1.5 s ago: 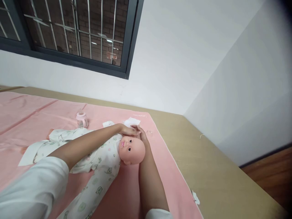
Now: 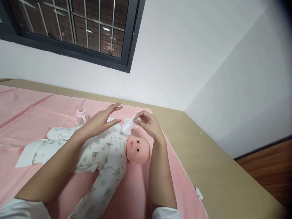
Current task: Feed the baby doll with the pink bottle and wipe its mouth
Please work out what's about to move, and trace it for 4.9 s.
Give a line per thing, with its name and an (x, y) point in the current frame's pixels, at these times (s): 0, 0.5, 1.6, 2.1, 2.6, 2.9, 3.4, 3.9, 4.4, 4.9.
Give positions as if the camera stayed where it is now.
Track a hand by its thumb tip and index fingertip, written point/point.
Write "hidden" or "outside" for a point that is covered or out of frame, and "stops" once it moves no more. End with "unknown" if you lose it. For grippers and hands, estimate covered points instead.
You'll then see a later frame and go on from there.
white tissue: (129, 125) (121, 138) (125, 150) (124, 152) (124, 148) (125, 146) (126, 144) (127, 147) (126, 142) (127, 153)
left hand: (122, 120)/(122, 104) (124, 135)/(121, 134) (129, 144)/(123, 145) (126, 144)/(123, 147) (124, 139)/(126, 142) (123, 138)/(127, 141) (124, 135)/(129, 141) (123, 140)/(130, 146) (124, 134)/(128, 138) (126, 147)/(122, 147)
right hand: (134, 120)/(135, 119) (129, 130)/(121, 130) (140, 121)/(138, 118) (138, 126)/(138, 125) stops

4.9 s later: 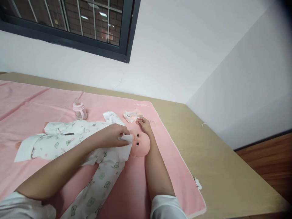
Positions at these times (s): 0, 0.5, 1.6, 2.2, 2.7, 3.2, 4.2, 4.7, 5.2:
white tissue: (126, 147) (124, 145) (126, 143) (125, 137) (113, 116) (118, 114) (143, 121) (133, 114) (134, 113)
left hand: (125, 140)/(121, 141) (123, 137)/(120, 139) (118, 134)/(132, 139) (123, 130)/(129, 134) (112, 116)/(117, 117) (113, 116)/(118, 113) (67, 104)/(68, 99) (70, 108)/(71, 102) (79, 112)/(79, 105)
right hand: (138, 120)/(138, 119) (138, 120)/(138, 119) (138, 120)/(138, 119) (138, 120)/(138, 119) (128, 115)/(125, 104) (124, 116)/(124, 118) (147, 114)/(144, 112) (138, 118)/(138, 112) (150, 119)/(154, 114)

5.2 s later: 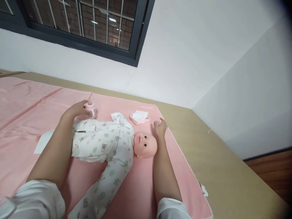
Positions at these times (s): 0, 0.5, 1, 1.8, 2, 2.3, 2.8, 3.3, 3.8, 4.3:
pink baby bottle: (90, 110) (91, 110) (93, 106) (127, 120) (127, 121) (127, 121) (128, 116) (136, 116) (166, 121) (165, 124)
clear bottle cap: (158, 124) (159, 126) (161, 124) (149, 106) (138, 110) (136, 111) (133, 103) (139, 102) (169, 115) (168, 118)
left hand: (90, 112)/(90, 105) (94, 110)/(90, 107) (96, 109)/(94, 101) (126, 125)/(131, 104) (127, 126)/(132, 107) (127, 125)/(131, 106) (128, 119)/(128, 102) (131, 123)/(131, 102) (122, 112)/(122, 107) (104, 103)/(102, 100)
right hand: (156, 122)/(160, 118) (157, 128)/(165, 124) (158, 123)/(165, 120) (139, 112)/(151, 93) (131, 117)/(138, 98) (130, 118)/(135, 100) (128, 124)/(137, 98) (131, 121)/(145, 96) (160, 122)/(172, 112) (160, 125)/(170, 118)

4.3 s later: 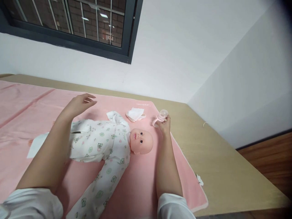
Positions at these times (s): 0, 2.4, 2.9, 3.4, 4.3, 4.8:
right hand: (156, 121)/(166, 113) (163, 124)/(168, 122) (163, 126)/(168, 124) (162, 126)/(165, 124) (167, 128)/(168, 125) (158, 115)/(169, 112)

